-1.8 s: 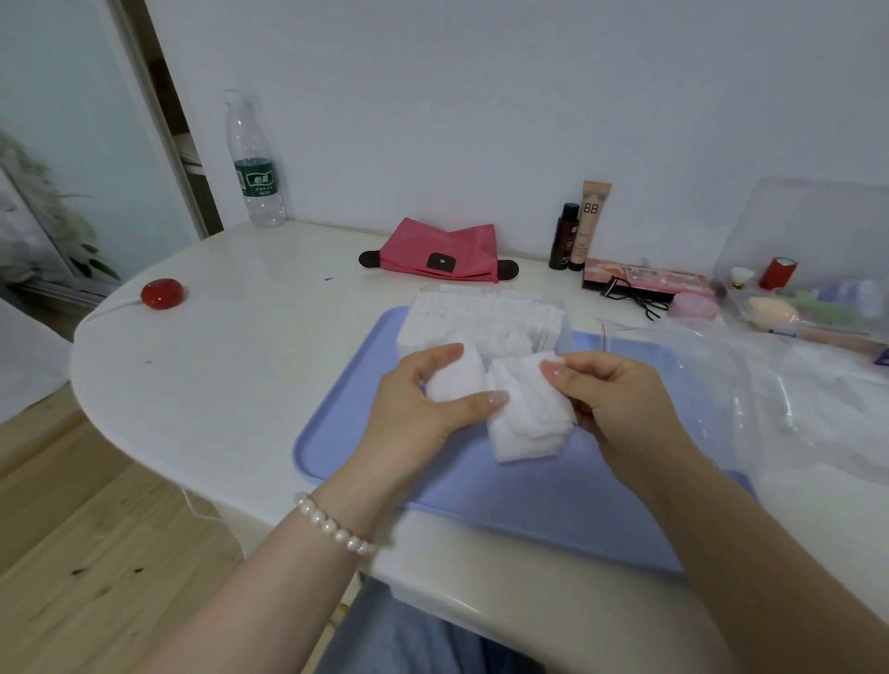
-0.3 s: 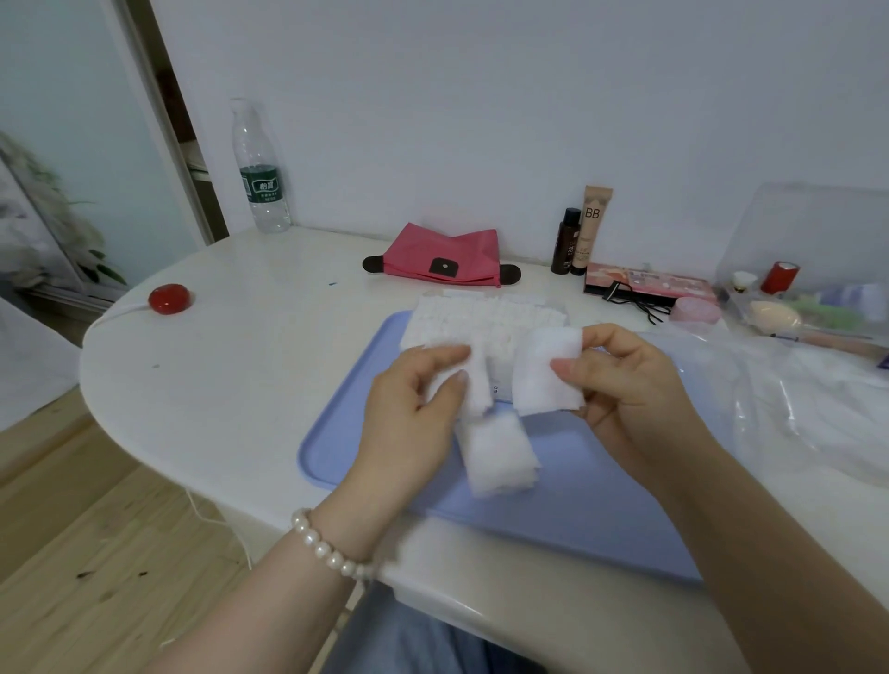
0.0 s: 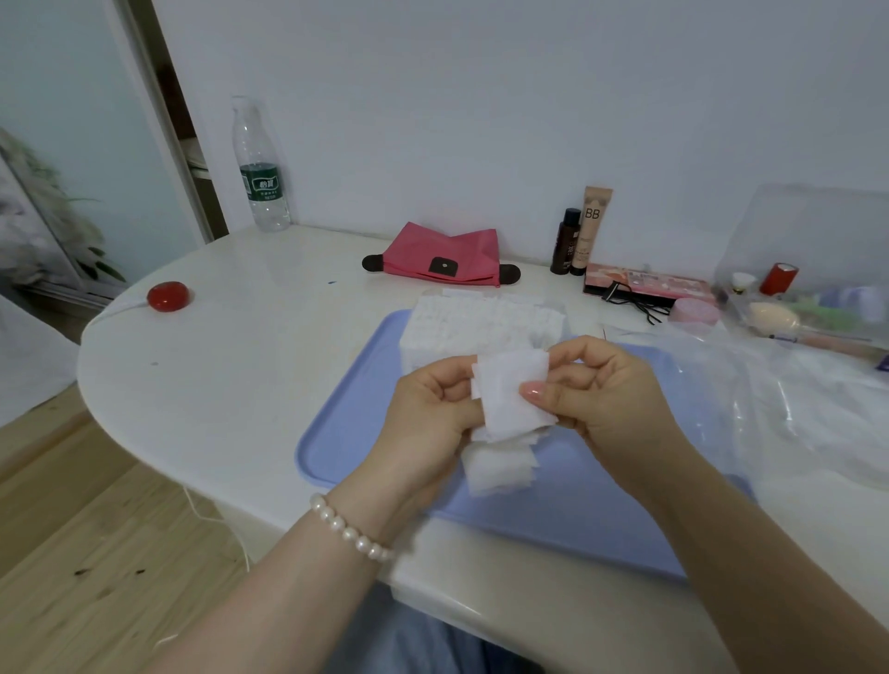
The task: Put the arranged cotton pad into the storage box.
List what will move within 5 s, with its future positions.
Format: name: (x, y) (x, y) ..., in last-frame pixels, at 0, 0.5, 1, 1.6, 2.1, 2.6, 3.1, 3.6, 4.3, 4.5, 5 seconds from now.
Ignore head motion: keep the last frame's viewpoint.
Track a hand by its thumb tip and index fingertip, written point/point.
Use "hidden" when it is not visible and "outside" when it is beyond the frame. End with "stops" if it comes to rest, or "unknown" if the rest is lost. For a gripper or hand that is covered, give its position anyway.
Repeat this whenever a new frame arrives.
stack of white cotton pads: (507, 396) (505, 398) (438, 380) (421, 385) (443, 402) (447, 404) (441, 391) (525, 400) (539, 380) (557, 365) (588, 392)
small pile of white cotton pads: (500, 467) (500, 467) (486, 453) (488, 453) (496, 458) (502, 457) (515, 434) hidden hidden hidden hidden
left hand: (508, 415)/(510, 371) (511, 392)/(511, 369) (413, 384)/(430, 378) (449, 408)/(420, 359) (480, 451)/(437, 361) (482, 457)/(442, 362) (462, 425)/(447, 357) (517, 371)/(538, 387) (526, 336)/(530, 323) (557, 319)/(538, 275) (562, 414)/(596, 394)
right hand: (520, 394)/(540, 373) (516, 393)/(546, 382) (482, 460)/(486, 441) (494, 457)/(501, 456) (499, 433)/(506, 451) (519, 426)/(524, 411) (508, 454)/(532, 420) (519, 401)/(546, 360) (522, 369)/(542, 342) (551, 332)/(547, 333) (560, 375)/(570, 375)

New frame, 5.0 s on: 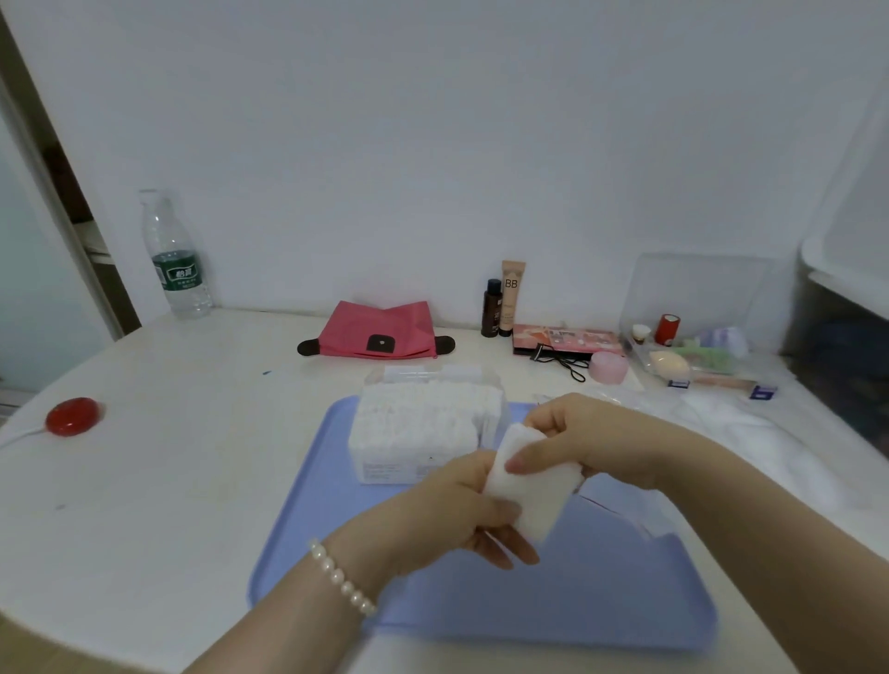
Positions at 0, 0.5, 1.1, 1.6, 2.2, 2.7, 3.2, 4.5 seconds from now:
stack of white cotton pads: (533, 481) (517, 392) (525, 384) (519, 395) (540, 364) (493, 417) hidden hidden
left hand: (514, 505)/(541, 483) (486, 425)/(488, 419) (493, 422)/(483, 413) (503, 441)/(492, 386) (485, 414)/(474, 374) (464, 433)/(466, 397) (472, 431)/(458, 402) (457, 423)/(442, 381)
right hand: (507, 468)/(516, 465) (510, 379)/(530, 372) (515, 380)/(523, 376) (524, 387)/(534, 371) (534, 358)/(545, 353) (489, 417)/(511, 400) (478, 399)/(476, 386) (503, 418)/(497, 401)

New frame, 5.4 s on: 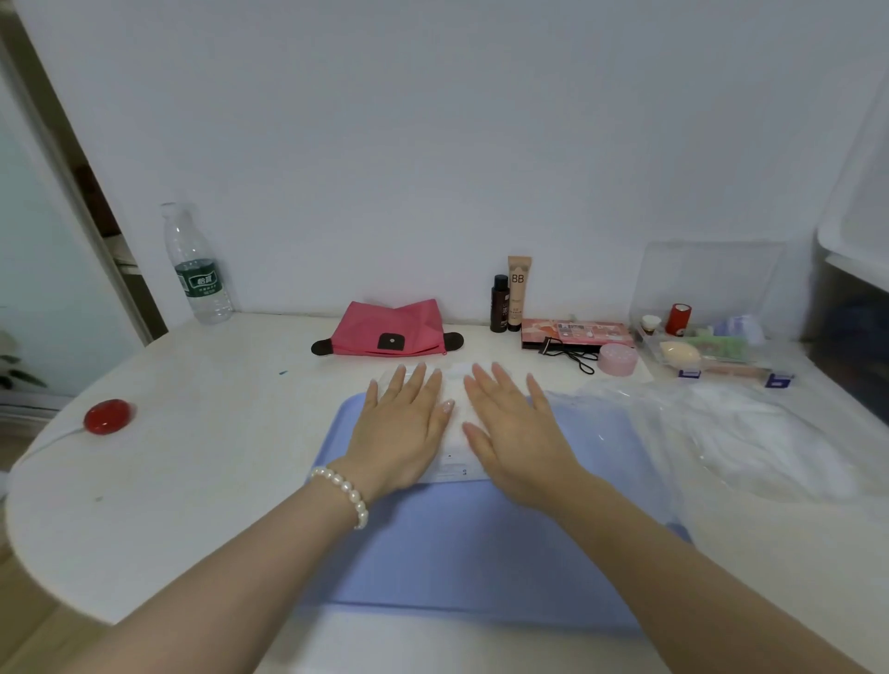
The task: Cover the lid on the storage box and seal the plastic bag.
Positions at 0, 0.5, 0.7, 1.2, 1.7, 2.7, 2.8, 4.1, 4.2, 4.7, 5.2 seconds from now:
clear cosmetic puff storage box with hinged lid: (456, 434) (456, 434) (456, 434) (443, 432) (438, 445) (428, 432) (427, 433) (560, 454) stops
clear zip bag of cotton pads: (733, 439) (733, 439) (733, 439) (733, 439) (733, 439) (733, 439) (733, 439) (679, 336) (619, 304) (525, 306) (525, 280)
left hand: (445, 402)/(436, 365) (430, 391)/(416, 357) (347, 345)/(369, 380) (359, 353)/(396, 377) (385, 391)/(391, 404) (415, 428)/(396, 412) (415, 427)/(392, 414) (470, 443)/(404, 420) (468, 414)/(392, 379) (448, 243)/(449, 242) (474, 324)/(473, 320)
right hand: (459, 423)/(462, 377) (486, 390)/(503, 363) (525, 346)/(513, 373) (518, 352)/(493, 373) (481, 388)/(493, 389) (447, 422)/(482, 397) (449, 418)/(487, 396) (660, 203)/(652, 213) (632, 184)/(628, 175) (617, 244)/(617, 237) (625, 175)/(622, 195)

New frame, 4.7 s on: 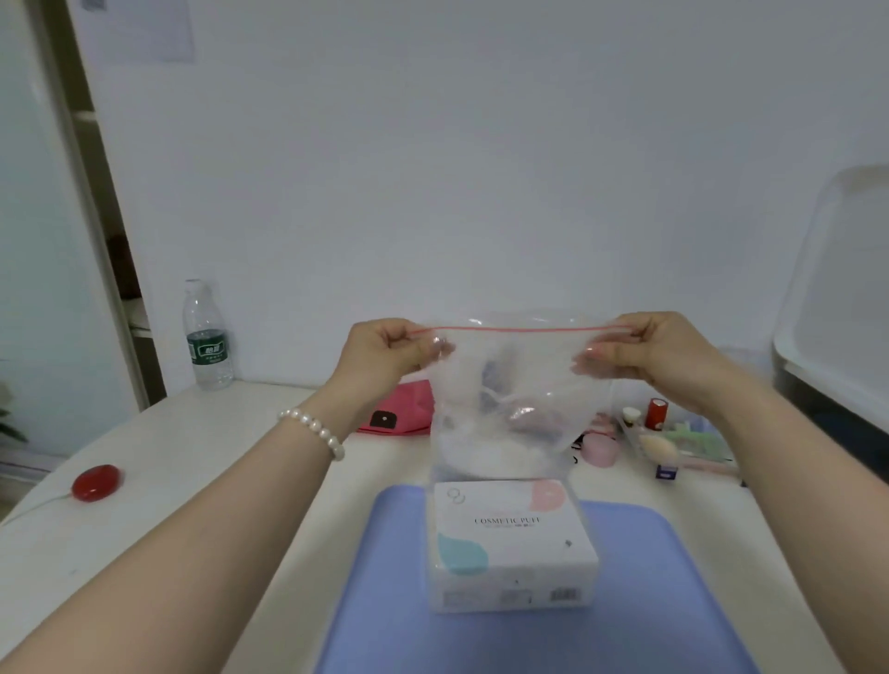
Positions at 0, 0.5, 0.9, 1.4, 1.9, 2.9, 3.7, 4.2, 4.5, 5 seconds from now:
clear zip bag of cotton pads: (507, 403) (509, 377) (491, 382) (491, 426) (493, 425) (515, 435) (511, 446) (524, 458) (512, 458) (501, 459)
left hand: (441, 345)/(442, 344) (462, 414)/(461, 410) (442, 378)/(448, 391) (463, 444)/(434, 461) (462, 409)/(455, 396) (448, 431)/(454, 406) (418, 404)/(426, 420) (436, 407)/(443, 415) (436, 361)/(429, 383) (443, 355)/(443, 382)
right hand: (588, 353)/(587, 348) (594, 295)/(592, 311) (512, 431)/(522, 417) (516, 418)/(514, 424) (554, 370)/(538, 379) (582, 403)/(563, 397) (601, 414)/(602, 420) (471, 383)/(482, 386) (459, 385)/(465, 386) (445, 366)/(463, 378)

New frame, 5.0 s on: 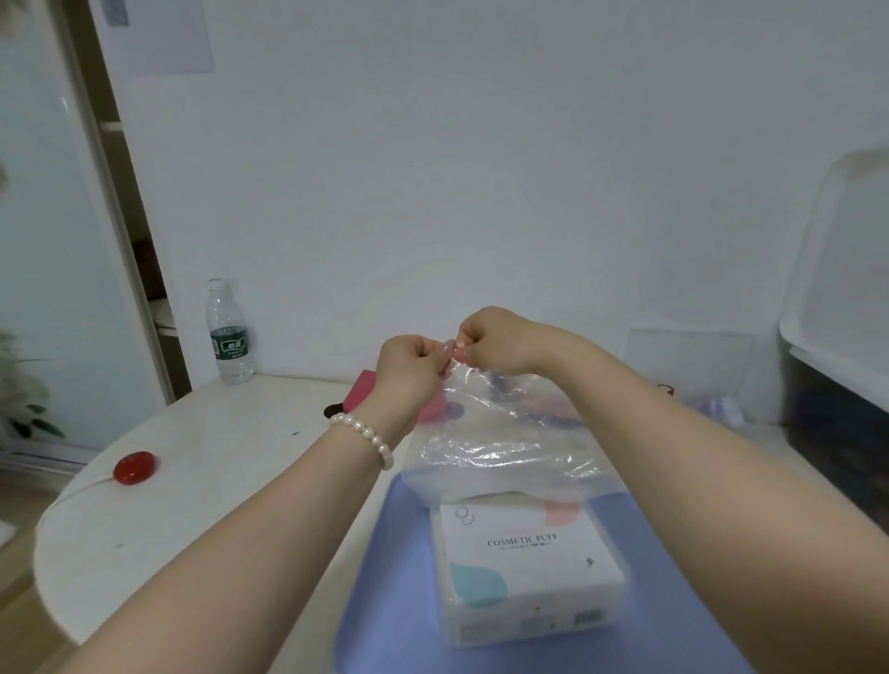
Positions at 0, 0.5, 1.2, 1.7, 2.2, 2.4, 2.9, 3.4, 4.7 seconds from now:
clear zip bag of cotton pads: (507, 436) (509, 423) (489, 418) (480, 419) (486, 394) (482, 422) (481, 447) (485, 463) (439, 410)
left hand: (451, 341)/(451, 365) (426, 323)/(431, 352) (412, 323)/(417, 349) (396, 326)/(401, 349) (382, 334)/(436, 358) (439, 425)/(442, 419) (398, 407)/(395, 419) (437, 472)/(452, 446) (434, 416)/(423, 387)
right hand: (453, 351)/(470, 361) (482, 348)/(496, 355) (531, 357)/(546, 367) (567, 358)/(574, 368) (567, 310)/(568, 313) (582, 294)/(569, 317) (523, 406)/(529, 373) (536, 445)/(535, 439) (446, 427)/(455, 395)

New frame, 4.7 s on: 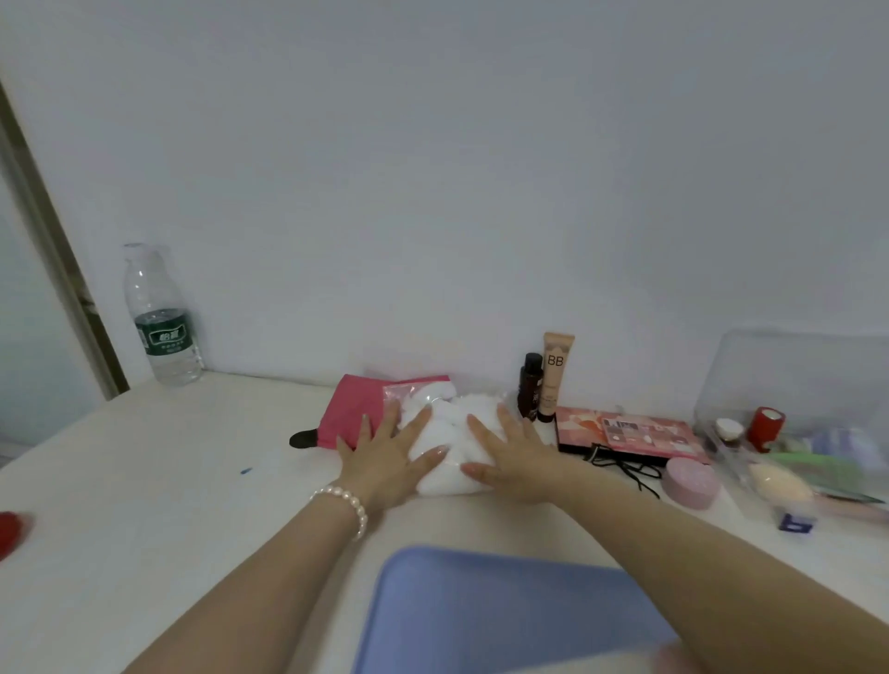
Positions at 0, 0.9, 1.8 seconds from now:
clear cosmetic puff storage box with hinged lid: (625, 663) (590, 629) (590, 564)
clear zip bag of cotton pads: (451, 442) (487, 499) (487, 499)
left hand: (444, 450)/(428, 404) outside/(512, 586) outside/(566, 546)
right hand: (461, 467)/(471, 415) outside/(704, 618) (651, 673)/(650, 646)

